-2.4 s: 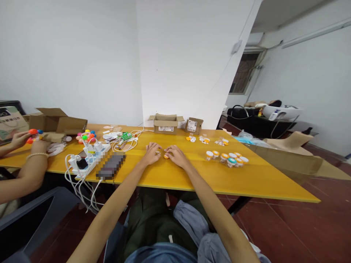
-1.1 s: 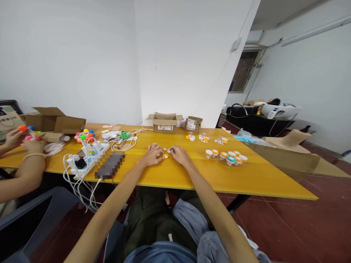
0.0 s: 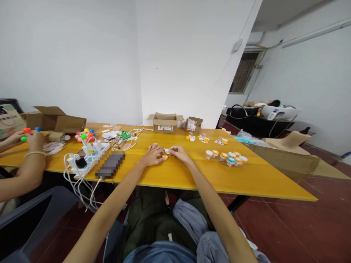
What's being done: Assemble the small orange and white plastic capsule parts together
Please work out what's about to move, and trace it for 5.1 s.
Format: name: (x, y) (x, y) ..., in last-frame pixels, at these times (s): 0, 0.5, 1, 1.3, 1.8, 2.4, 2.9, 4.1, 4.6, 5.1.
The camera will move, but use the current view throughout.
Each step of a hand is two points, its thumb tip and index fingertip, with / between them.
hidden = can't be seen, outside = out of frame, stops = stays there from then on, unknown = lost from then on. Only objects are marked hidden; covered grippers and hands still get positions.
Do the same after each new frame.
orange round capsule base: (165, 157) (164, 157) (164, 157) (164, 157) (164, 157) (163, 152) stops
left hand: (167, 159)/(165, 157) (165, 159)/(165, 157) (165, 159)/(165, 156) (165, 159)/(165, 156) (165, 159)/(164, 156) (163, 151)/(165, 150) (164, 148)/(165, 146) stops
right hand: (166, 151)/(167, 154) (162, 156)/(164, 156) (163, 158)/(163, 158) (163, 158)/(163, 158) (163, 158)/(164, 159) (163, 155)/(165, 155) (163, 152)/(164, 147) (163, 152)/(162, 150) stops

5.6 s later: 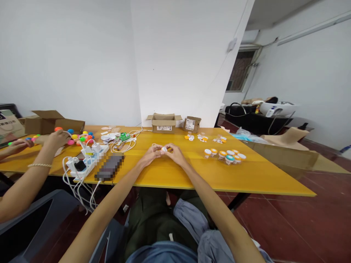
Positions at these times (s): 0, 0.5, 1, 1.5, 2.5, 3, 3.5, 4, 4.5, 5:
left hand: (165, 152)/(163, 149) (155, 146)/(156, 146) (157, 154)/(158, 154) (157, 153)/(159, 154) (157, 150)/(158, 150) (161, 150)/(162, 148) (163, 150)/(163, 149) stops
right hand: (161, 152)/(162, 150) (163, 157)/(165, 154) (161, 159)/(164, 154) (163, 150)/(160, 151) (168, 149)/(164, 150) (164, 150)/(165, 149) (162, 151)/(162, 149) stops

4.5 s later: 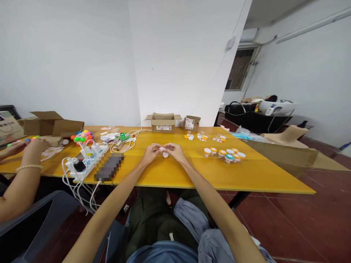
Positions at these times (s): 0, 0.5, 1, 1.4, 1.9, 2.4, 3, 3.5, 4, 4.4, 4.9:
left hand: (163, 150)/(162, 149) (164, 151)/(163, 150) (164, 151)/(162, 150) (163, 150)/(162, 150) (164, 151)/(162, 150) (165, 151)/(162, 150) (163, 148)/(163, 150) (156, 151)/(159, 151) (157, 152)/(159, 154) (161, 149)/(160, 150) (162, 147)/(160, 148)

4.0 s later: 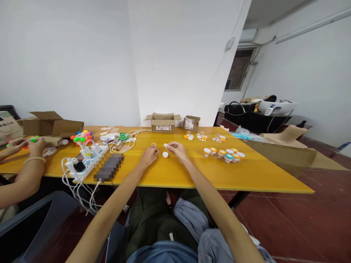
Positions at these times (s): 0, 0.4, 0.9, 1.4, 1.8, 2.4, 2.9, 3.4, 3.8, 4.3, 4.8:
left hand: (157, 152)/(159, 154) (160, 149)/(160, 150) (162, 147)/(160, 148) stops

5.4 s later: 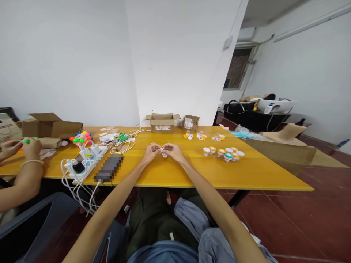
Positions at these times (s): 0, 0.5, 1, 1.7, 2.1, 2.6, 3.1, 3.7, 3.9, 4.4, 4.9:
left hand: (163, 150)/(160, 150) (163, 150)/(161, 149) (163, 147)/(161, 147) (163, 148)/(161, 147) (163, 149)/(162, 148) (168, 158)/(166, 152) (167, 156)/(164, 155) stops

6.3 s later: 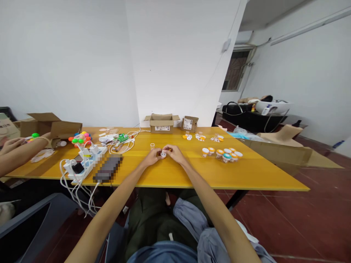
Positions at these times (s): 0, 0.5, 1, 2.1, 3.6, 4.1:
orange round capsule base: (163, 156) (163, 156) (163, 156) (163, 157) (161, 150) (161, 149)
white round capsule lid: (163, 155) (163, 155) (163, 155) (163, 155) (161, 148) (161, 148)
small white plastic body piece: (163, 153) (163, 153) (163, 153) (163, 153) (159, 146) (159, 147)
left hand: (165, 157)/(163, 157) (165, 157)/(163, 157) (165, 157)/(163, 157) (165, 157)/(165, 156) (164, 151)/(162, 147) (164, 151)/(162, 147)

